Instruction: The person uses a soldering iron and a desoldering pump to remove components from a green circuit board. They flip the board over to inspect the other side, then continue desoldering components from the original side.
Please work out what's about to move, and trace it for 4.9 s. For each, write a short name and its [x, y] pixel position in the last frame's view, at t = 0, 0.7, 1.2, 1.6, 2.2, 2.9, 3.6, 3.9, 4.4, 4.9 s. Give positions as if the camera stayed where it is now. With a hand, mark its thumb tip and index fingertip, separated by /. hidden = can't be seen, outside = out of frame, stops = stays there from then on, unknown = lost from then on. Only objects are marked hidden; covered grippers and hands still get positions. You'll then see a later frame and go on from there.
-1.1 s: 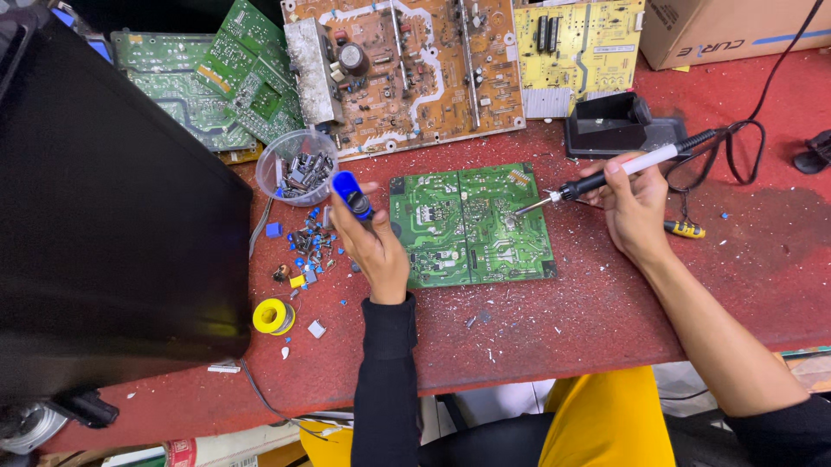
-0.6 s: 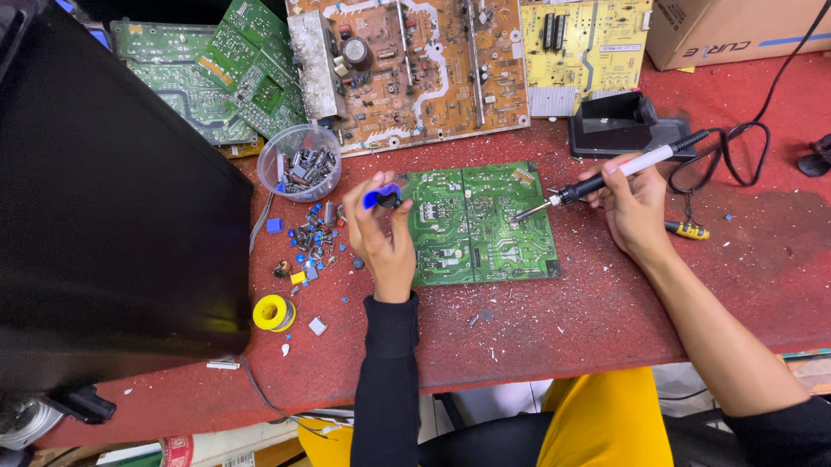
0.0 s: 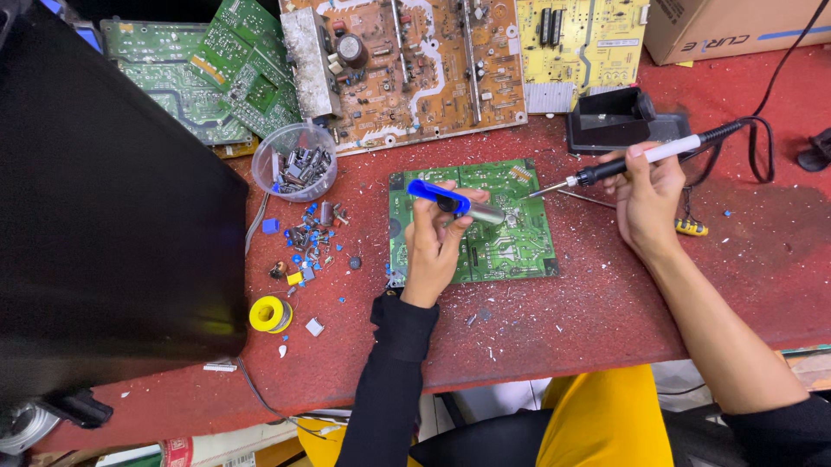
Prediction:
blue and silver desoldering pump: [454, 204] [458, 202] [471, 183] [414, 197] [365, 212] [384, 203] [390, 209] [412, 209] stops
black and white soldering iron: [626, 163] [621, 166] [621, 166] [620, 167] [610, 171] stops
left hand: [467, 215]/[454, 189] [469, 213]/[458, 187] [492, 195]/[474, 181] [441, 193]/[421, 181] [377, 208]/[375, 216] [394, 203]/[377, 188] [420, 205]/[392, 191] [439, 211]/[406, 191] [446, 210]/[415, 191] [447, 210]/[416, 191]
right hand: [634, 149]/[638, 152] [626, 151]/[632, 153] [622, 151]/[626, 156] [620, 154]/[626, 156] [605, 159]/[605, 161] stops

